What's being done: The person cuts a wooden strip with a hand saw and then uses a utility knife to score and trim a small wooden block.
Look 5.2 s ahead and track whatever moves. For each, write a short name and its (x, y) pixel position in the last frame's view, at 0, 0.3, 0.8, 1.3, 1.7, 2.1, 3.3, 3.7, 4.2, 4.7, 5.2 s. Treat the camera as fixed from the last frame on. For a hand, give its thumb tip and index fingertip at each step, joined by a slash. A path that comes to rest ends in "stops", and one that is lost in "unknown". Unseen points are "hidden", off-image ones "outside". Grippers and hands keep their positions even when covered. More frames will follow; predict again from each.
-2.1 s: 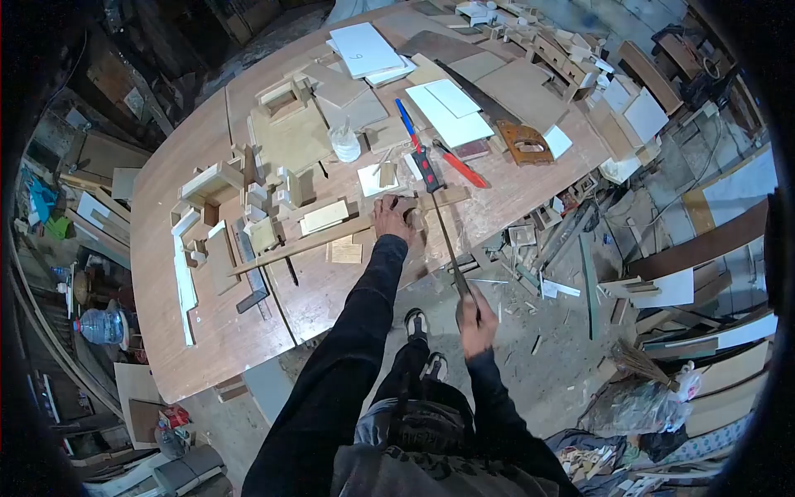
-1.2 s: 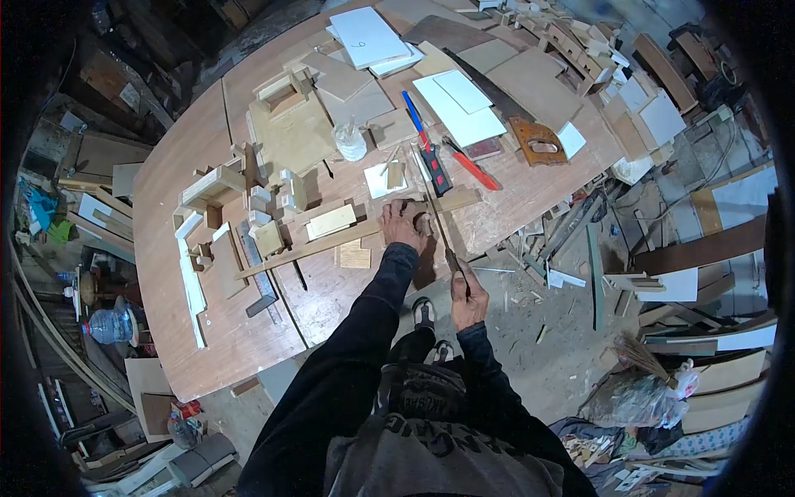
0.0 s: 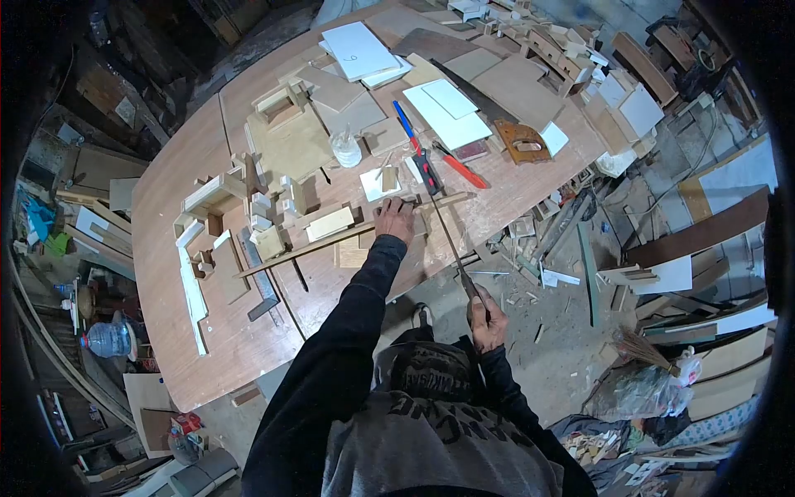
dark hand saw with black handle: (455, 252) (447, 243) (444, 236) (444, 239) (443, 237) (452, 258) (455, 261) (456, 260) (453, 253) (453, 252) (445, 234)
right hand: (477, 300)/(478, 287) (469, 289)/(470, 278) (467, 279)/(466, 267) (467, 281)/(467, 269) (465, 276)/(465, 265) (475, 301)/(474, 287) (482, 307)/(480, 291) (481, 306)/(482, 290) (481, 301)/(481, 284) (478, 299)/(480, 281) (468, 278)/(470, 263)

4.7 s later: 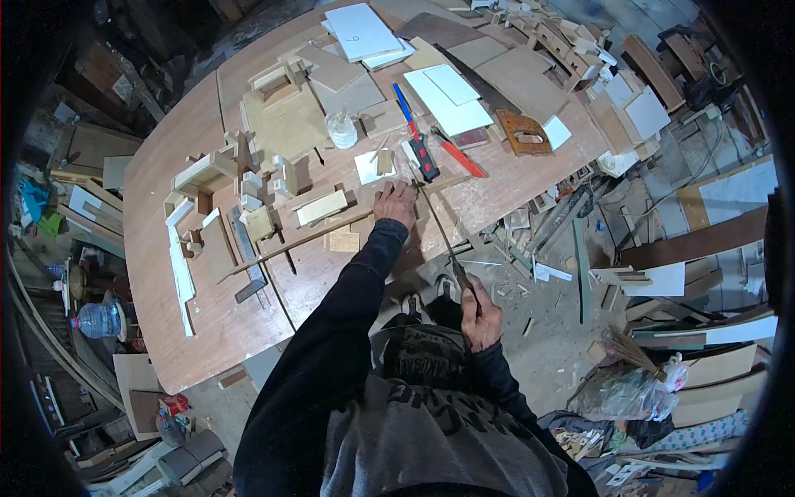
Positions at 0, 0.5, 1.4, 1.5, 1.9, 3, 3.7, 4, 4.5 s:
dark hand saw with black handle: (446, 241) (439, 222) (442, 228) (435, 214) (436, 216) (450, 246) (439, 227) (430, 208) (437, 220)
right hand: (469, 292)/(472, 273) (460, 269)/(463, 254) (464, 271)/(466, 254) (460, 257)/(461, 241) (459, 258)/(460, 241) (471, 295)/(473, 276) (461, 273)/(462, 256) (454, 260)/(455, 247) (459, 266)/(459, 251)

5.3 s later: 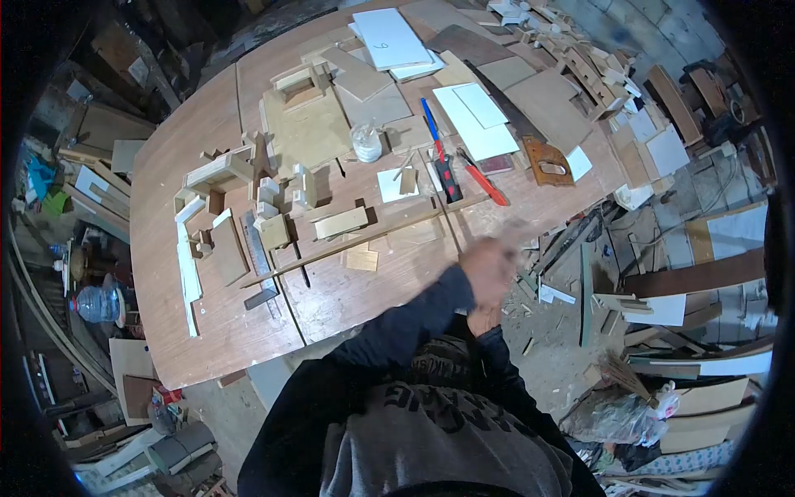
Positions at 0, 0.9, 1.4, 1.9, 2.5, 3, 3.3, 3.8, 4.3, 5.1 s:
dark hand saw with black handle: (452, 232) (455, 240) (453, 236) (455, 233) (463, 252) (464, 253) (461, 258) (459, 263) (458, 258) (458, 248)
left hand: (508, 266)/(513, 261) (558, 309)/(576, 302) (423, 226)/(423, 212) (429, 222)/(425, 206) (421, 219)/(422, 210) (429, 209)/(426, 204) (425, 210)/(421, 201) (433, 207)/(429, 203) (431, 202)/(426, 199) (431, 218)/(428, 205)
right hand: (471, 288)/(473, 271) (475, 283)/(473, 266) (470, 281)/(473, 265) (470, 276)/(473, 263) (483, 297)/(485, 283) (479, 300)/(483, 287) (479, 303)/(480, 292) (476, 310)/(479, 296) (473, 307)/(477, 293) (473, 290)/(475, 275)

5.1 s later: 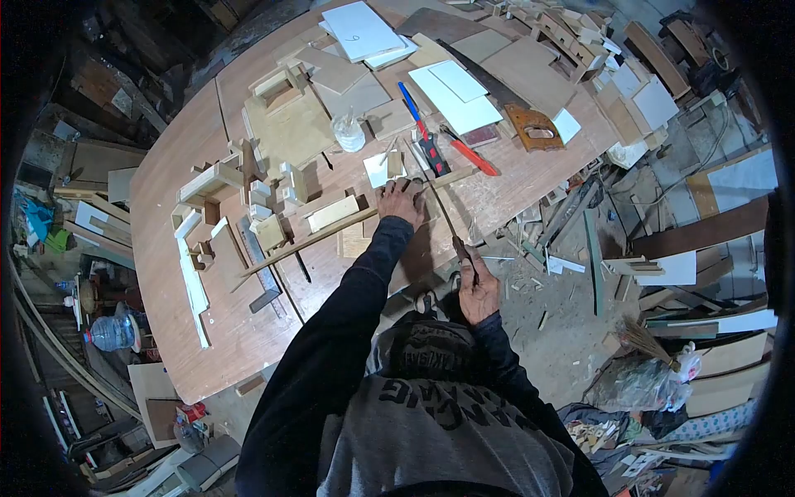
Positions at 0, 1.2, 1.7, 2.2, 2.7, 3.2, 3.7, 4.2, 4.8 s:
dark hand saw with black handle: (448, 221) (452, 230) (451, 231) (454, 238) (452, 228) (452, 229) (451, 226) (442, 200) (448, 219)
right hand: (469, 261)/(470, 246) (474, 277)/(476, 264) (473, 276)/(475, 263) (479, 281)/(480, 267) (476, 267)/(476, 256) (474, 270)/(477, 253) (475, 263)/(474, 249) (462, 235)/(463, 223) (471, 259)/(472, 247)

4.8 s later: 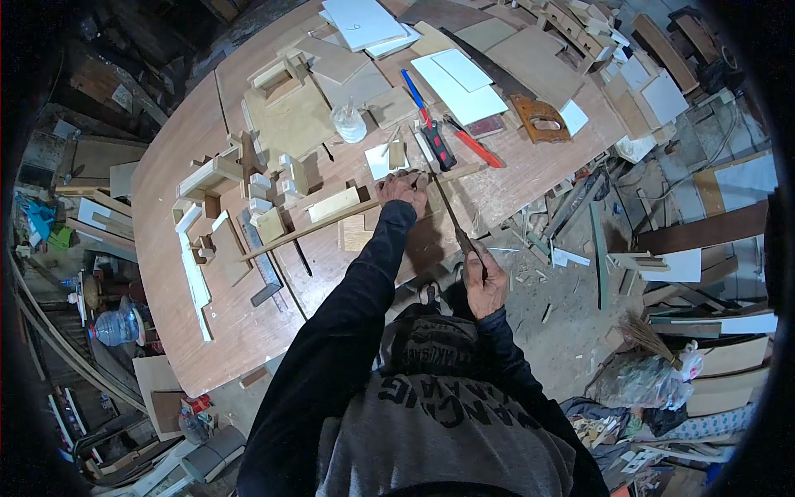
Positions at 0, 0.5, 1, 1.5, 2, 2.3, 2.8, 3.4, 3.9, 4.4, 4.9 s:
dark hand saw with black handle: (451, 214) (449, 212) (440, 201) (443, 205) (447, 215) (448, 217) (458, 227) stops
left hand: (423, 185)/(416, 176) (421, 188)/(419, 184) (564, 291)/(573, 281) (424, 196)/(422, 180) (422, 192)/(419, 181) (422, 191)/(418, 182) (421, 188)/(413, 176) (421, 193)/(414, 178) (422, 203)/(418, 186) stops
right hand: (474, 255)/(475, 242) (465, 254)/(468, 238) (469, 246)/(476, 236) (461, 250)/(466, 234) (466, 260)/(469, 241) (468, 265)/(470, 251) (482, 275)/(484, 259) (478, 278)/(483, 264) (476, 281)/(479, 266) (478, 274)/(481, 257) (476, 277)/(479, 258)

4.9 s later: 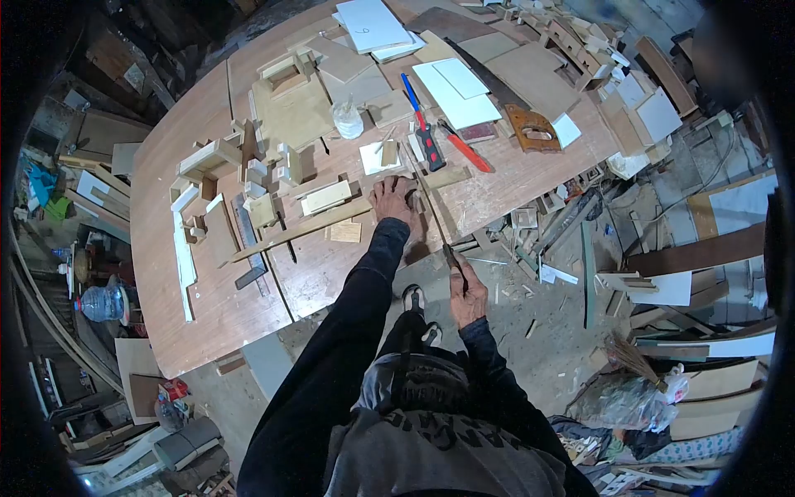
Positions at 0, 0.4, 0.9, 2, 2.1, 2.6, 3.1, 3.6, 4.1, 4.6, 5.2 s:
dark hand saw with black handle: (440, 227) (448, 248) (452, 260) (458, 259) (459, 261) (469, 263) (505, 154) (488, 131) stops
small saw knife with blue blade and red-black handle: (421, 121) (421, 121) (421, 121) (421, 121) (421, 121) (421, 121) (421, 121) (421, 121) (421, 121) (424, 108) (445, 227)
right hand: (455, 271)/(460, 253) (467, 294)/(468, 277) (473, 303)/(474, 289) (483, 307)/(485, 293) (483, 309)/(484, 297) (484, 313)/(487, 300) (505, 205)/(517, 184) (485, 172)/(495, 152) (428, 150)/(436, 136) (433, 137)/(441, 129) (456, 274)/(464, 247)

